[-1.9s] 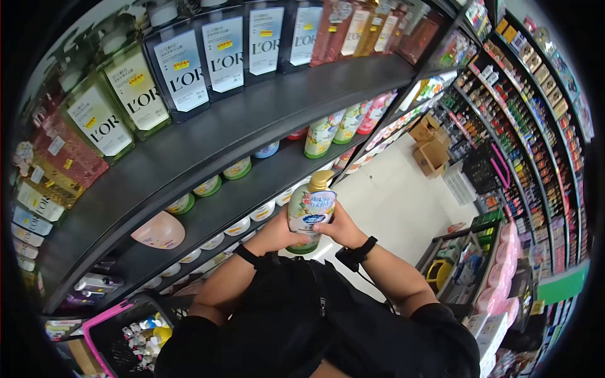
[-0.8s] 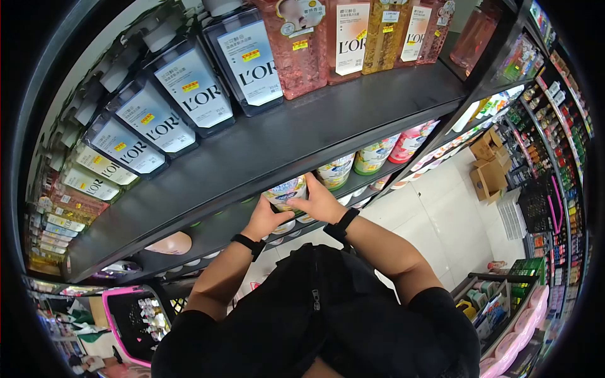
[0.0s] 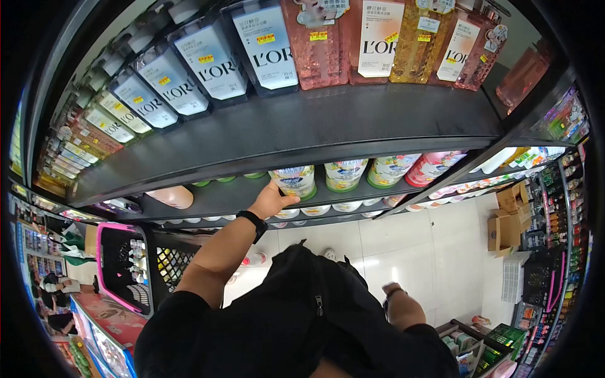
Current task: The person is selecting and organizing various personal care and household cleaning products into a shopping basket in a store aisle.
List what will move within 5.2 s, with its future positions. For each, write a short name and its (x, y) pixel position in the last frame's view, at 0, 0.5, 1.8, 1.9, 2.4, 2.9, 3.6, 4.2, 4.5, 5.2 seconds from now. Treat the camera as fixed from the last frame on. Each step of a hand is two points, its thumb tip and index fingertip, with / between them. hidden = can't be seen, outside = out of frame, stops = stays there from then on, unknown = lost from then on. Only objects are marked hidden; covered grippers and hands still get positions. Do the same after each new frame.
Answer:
pale green pump bottle with gold cap: hidden hidden (174, 274) (174, 274) (174, 274) (173, 273) (91, 309) (132, 339) (175, 349) (240, 329)
left hand: (297, 200)/(292, 179) (298, 200)/(290, 175) (224, 348)/(227, 348) (221, 352)/(224, 353) (232, 371)/(235, 372) (146, 326)/(148, 326) (107, 315)/(90, 300) (131, 354)/(127, 334) (174, 363)/(168, 338) (223, 344)/(233, 312)
right hand: (382, 288)/(385, 289) (361, 273)/(366, 272) (143, 265)/(142, 259) (116, 277)/(113, 271) (154, 278)/(158, 268) (169, 277)/(171, 270) (90, 320)/(85, 311) (118, 364)/(107, 341) (168, 368)/(171, 349) (226, 345)/(245, 326)

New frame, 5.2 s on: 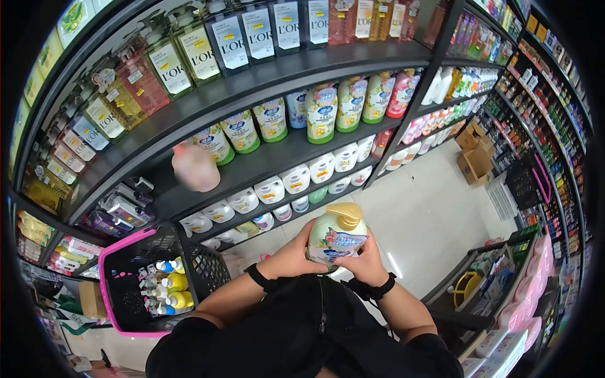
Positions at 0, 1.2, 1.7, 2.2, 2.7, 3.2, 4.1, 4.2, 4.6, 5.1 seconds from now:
pale green pump bottle with gold cap: (337, 238) (279, 128) (280, 134) (286, 133) (286, 133) stops
left hand: (326, 271)/(324, 219) (283, 150)/(275, 135) (285, 152)/(275, 137) (289, 147)/(279, 137) (289, 151)/(277, 137) (264, 244)/(263, 243) (163, 297)/(161, 292) (157, 286)/(154, 280) (194, 271)/(187, 261) (198, 265)/(192, 262)
right hand: (334, 261)/(344, 223) (283, 135)/(284, 113) (283, 145)/(286, 125) (289, 147)/(294, 132) (340, 200)/(346, 190) (372, 254)/(378, 251) (321, 265)/(325, 265) (309, 258)/(312, 253) (340, 286)/(344, 284) (358, 324)/(359, 325)

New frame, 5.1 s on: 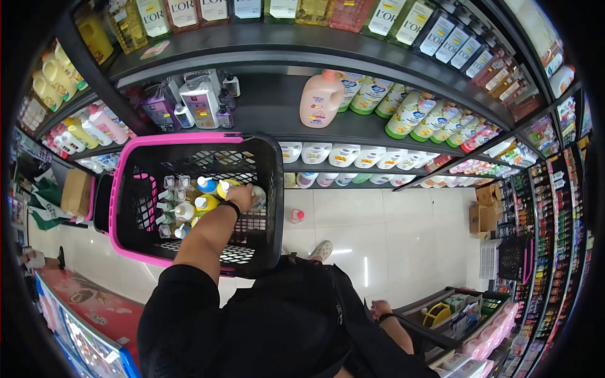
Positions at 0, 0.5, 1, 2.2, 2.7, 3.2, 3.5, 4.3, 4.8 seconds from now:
pale green pump bottle with gold cap: (254, 198) (234, 207) (268, 221) (377, 121) (383, 110) stops
left hand: (258, 197)/(249, 192) (237, 201)/(227, 193) (265, 229)/(252, 208) (376, 150)/(367, 128) (378, 132)/(370, 112) (379, 128)/(369, 108) (363, 132)/(348, 117) (319, 111)/(305, 93) (323, 113)/(316, 97)
right hand: (369, 305)/(369, 307) (350, 214)/(352, 206) (267, 256)/(260, 175) (386, 131)/(387, 105) (389, 115)/(399, 96) (385, 123)/(395, 108) (385, 145)/(390, 130) (392, 180)/(390, 176) (339, 116)/(347, 94)

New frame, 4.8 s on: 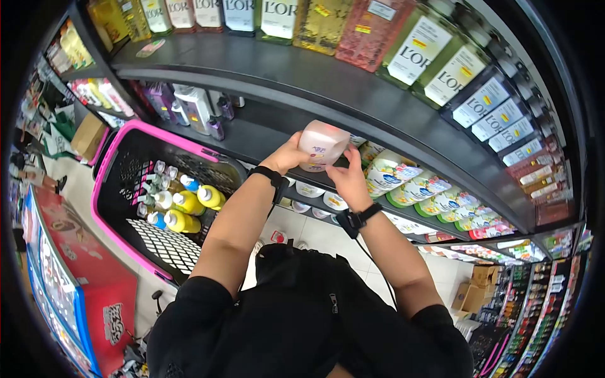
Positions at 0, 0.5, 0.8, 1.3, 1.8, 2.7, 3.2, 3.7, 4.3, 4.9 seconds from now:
pink jug with handle: (321, 146) (336, 156) stops
yellow pump bottle with handle: (182, 222) (182, 222) (182, 222) (182, 222) (182, 222) (187, 222) (171, 225) (146, 228) (331, 292) (506, 303)
left hand: (311, 158)/(313, 135) (321, 166)/(329, 143) (323, 168)/(339, 145) (281, 215)/(292, 194) (186, 203)/(191, 189) (179, 220)/(179, 218) (166, 220)/(165, 209) (121, 220)/(119, 198) (294, 329)/(308, 264) (485, 325)/(498, 294)
right hand: (327, 168)/(348, 143) (334, 180)/(355, 160) (348, 220)/(361, 201) (359, 298)/(363, 301) (323, 238)/(326, 233) (321, 299)/(327, 296) (266, 238)/(267, 225) (165, 246)/(165, 221) (355, 307)/(360, 273) (489, 323)/(505, 303)

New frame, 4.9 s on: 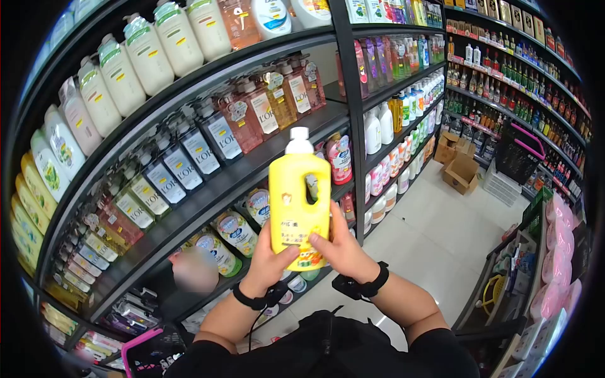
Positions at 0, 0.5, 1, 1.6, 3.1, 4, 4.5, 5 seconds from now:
yellow pump bottle with handle: (300, 208) (334, 130) (311, 97) (312, 90) (318, 89) stops
left hand: (299, 247)/(288, 216) (338, 162)/(324, 135) (321, 116)/(302, 100) (323, 112)/(300, 96) (331, 183)/(317, 168) outside (167, 374)/(164, 371) (207, 354)/(206, 349)
right hand: (310, 237)/(321, 200) (343, 140)/(343, 128) (321, 101)/(317, 93) (320, 100)/(319, 84) (337, 156)/(336, 136) (281, 316)/(282, 312) (261, 332)/(260, 327) (361, 341)/(363, 337)

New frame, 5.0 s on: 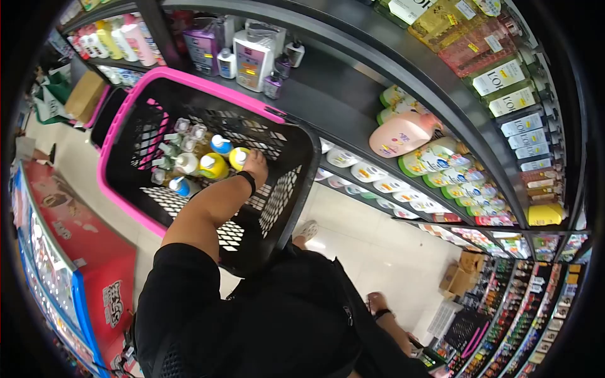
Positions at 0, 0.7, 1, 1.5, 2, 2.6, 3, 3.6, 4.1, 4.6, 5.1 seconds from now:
yellow pump bottle with handle: (240, 159) (258, 178) (242, 171) (322, 244) (444, 275) (514, 274) (535, 244) (546, 217) (545, 203) stops
left hand: (259, 175)/(261, 165) (247, 170)/(249, 162) (217, 169)/(226, 157) (315, 262)/(332, 242) (434, 298)/(463, 278) (501, 292)/(507, 269) (522, 263)/(532, 239) (533, 236)/(544, 214) (532, 223)/(541, 207) (530, 213)/(538, 198) (534, 218)/(541, 198)
right hand: (364, 297)/(366, 295) (365, 276)/(368, 271) (332, 235)/(338, 216) (299, 255)/(317, 226) (452, 279)/(458, 266) (512, 285)/(520, 275) (526, 254)/(535, 249) (541, 230)/(548, 217) (537, 218)/(546, 209) (516, 240)/(525, 232) (453, 254)/(457, 246)

